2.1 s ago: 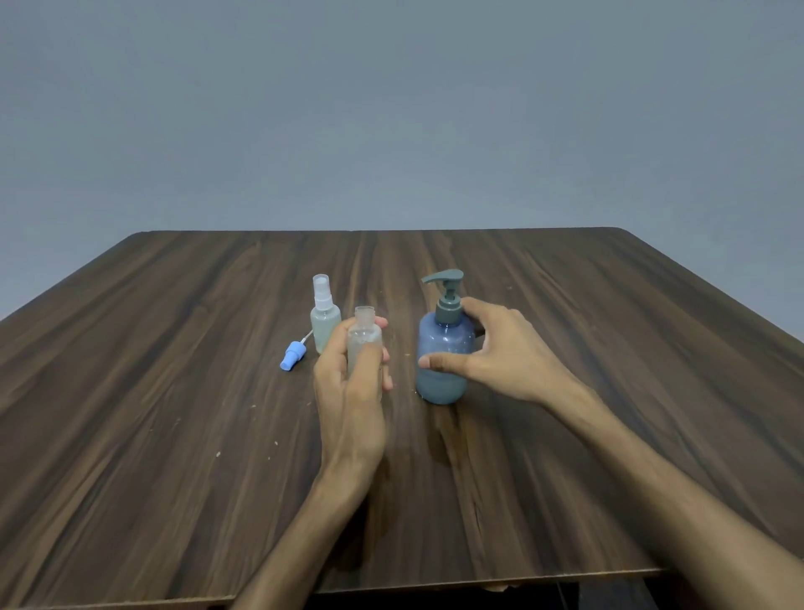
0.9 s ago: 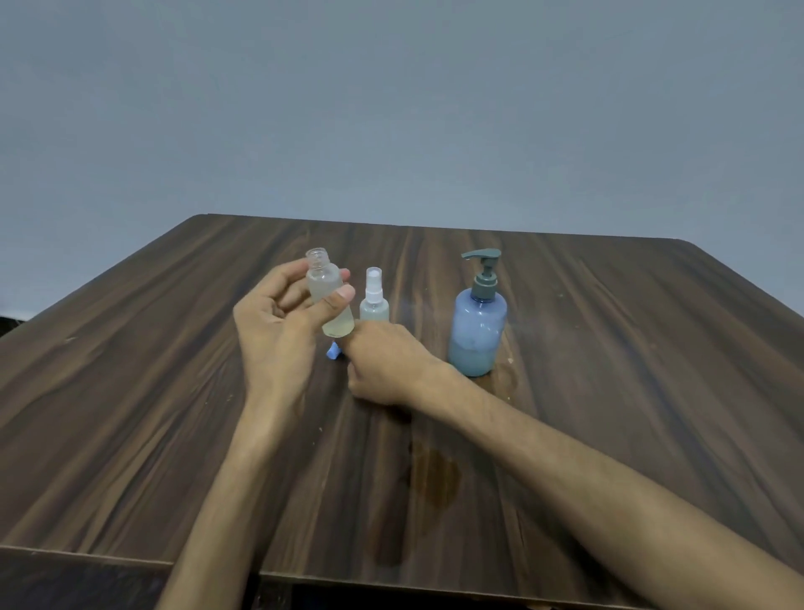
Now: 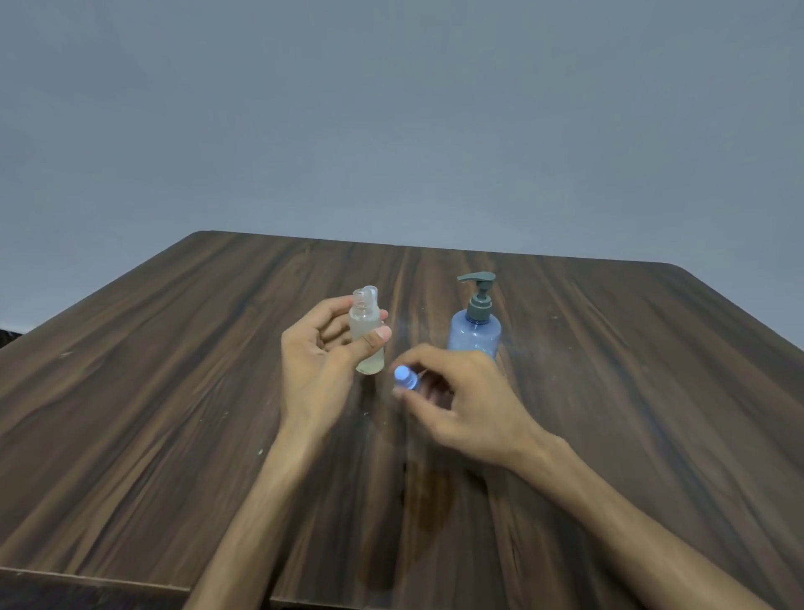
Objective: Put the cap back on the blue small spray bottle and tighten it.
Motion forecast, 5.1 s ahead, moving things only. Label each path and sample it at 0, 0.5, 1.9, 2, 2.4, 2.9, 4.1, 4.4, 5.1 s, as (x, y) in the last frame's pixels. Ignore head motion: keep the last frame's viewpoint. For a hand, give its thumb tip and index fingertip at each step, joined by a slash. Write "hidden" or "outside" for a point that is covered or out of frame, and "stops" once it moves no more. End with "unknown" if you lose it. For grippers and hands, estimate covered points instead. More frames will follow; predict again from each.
slim clear spray bottle: (366, 333) (420, 360) (439, 407) stops
blue spray cap with tube: (406, 377) (488, 317) (456, 349) (450, 357) (449, 369) stops
left hand: (383, 333)/(369, 304) (434, 367)/(421, 333) (454, 420)/(447, 382) (454, 419)/(445, 384) (454, 420)/(436, 396) (450, 424)/(432, 401) stops
right hand: (402, 385)/(399, 378) (471, 324)/(469, 318) (445, 357)/(443, 350) (439, 367)/(438, 356) (440, 378)/(439, 365) (443, 384)/(440, 382) (420, 375)/(458, 372) (431, 381)/(443, 367) (438, 378)/(439, 373)

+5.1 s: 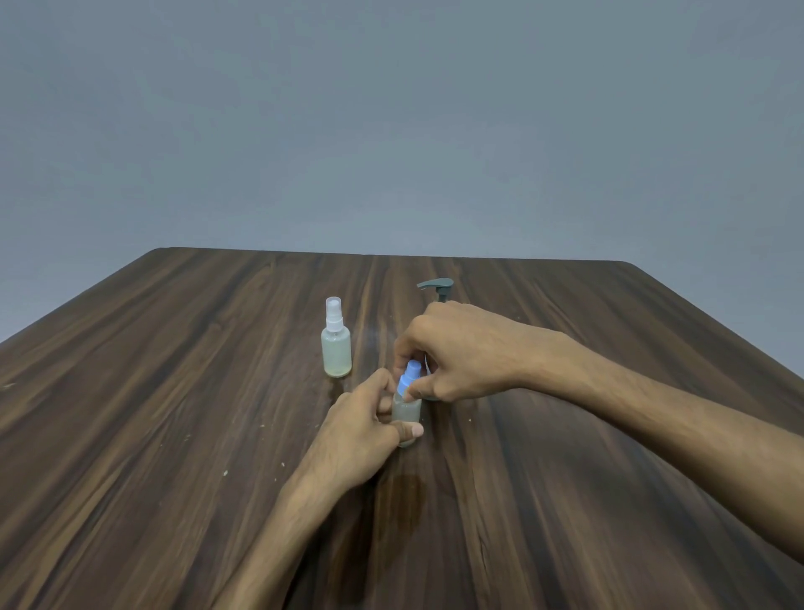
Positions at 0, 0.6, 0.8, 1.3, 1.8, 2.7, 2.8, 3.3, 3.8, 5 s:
right hand: (402, 385)/(404, 380) (407, 386)/(403, 377) (391, 382)/(420, 372) (414, 381)/(410, 372) (391, 382)/(415, 370) (395, 384)/(437, 378) (391, 384)/(433, 374) (397, 388)/(430, 379) (393, 384)/(435, 374) (393, 379)/(440, 395)

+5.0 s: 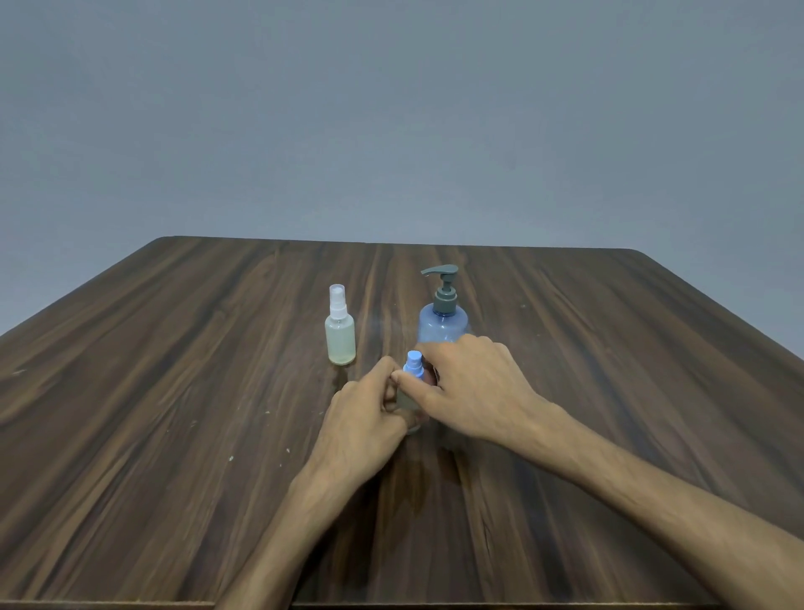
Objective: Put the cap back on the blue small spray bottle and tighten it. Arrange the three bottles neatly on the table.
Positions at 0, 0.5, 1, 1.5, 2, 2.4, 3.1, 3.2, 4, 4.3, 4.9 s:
slim clear spray bottle: (410, 402) (418, 403) (432, 363) (395, 361) (403, 364) (403, 364) (403, 364) (403, 364) (415, 359) stops
blue spray cap with tube: (413, 365) (428, 364) (445, 324) (396, 329) (406, 327) (406, 327) (406, 327) (406, 327) (418, 327) stops
white-capped spray bottle: (339, 328) (339, 328) (340, 327) (365, 353) (367, 355) (369, 354) (381, 350) stops
blue pump dispenser bottle: (442, 327) (442, 327) (442, 327) (442, 327) (442, 327) (447, 333) (459, 345) (464, 338) (461, 339) stops
left hand: (410, 413)/(393, 398) (361, 381)/(353, 359) (353, 350)/(343, 328) (377, 377)/(376, 351) (387, 389)/(380, 334) (406, 381)/(405, 350) (391, 383)/(393, 339) (385, 381)/(390, 345) (421, 368)/(403, 335) stops
right hand: (397, 366)/(444, 382) (407, 392)/(446, 395) (422, 351)/(457, 361) (383, 350)/(406, 351) (440, 333)/(451, 299) (421, 354)/(441, 310) (437, 376)/(448, 326) (443, 369)/(454, 321) (434, 368)/(452, 316) stops

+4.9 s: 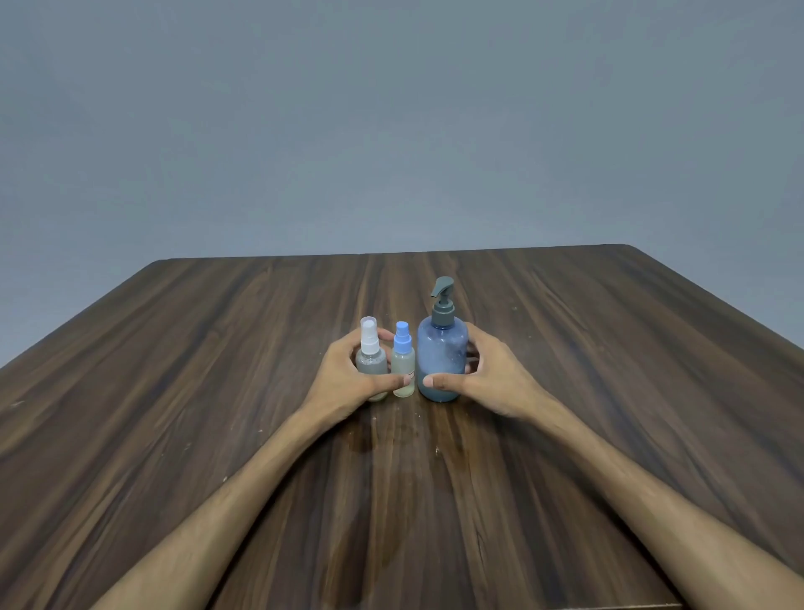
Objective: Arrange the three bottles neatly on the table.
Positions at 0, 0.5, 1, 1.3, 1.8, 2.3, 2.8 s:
left hand: (409, 379)/(393, 344) (406, 388)/(390, 332) (385, 394)/(384, 357) (396, 391)/(388, 347) (407, 389)/(401, 357) (408, 385)/(399, 356) (400, 386)/(379, 319)
right hand: (426, 378)/(439, 326) (424, 378)/(439, 326) (425, 378)/(435, 329) (423, 377)/(434, 329) (427, 382)/(435, 328) (425, 380)/(437, 327) (440, 347)/(460, 308)

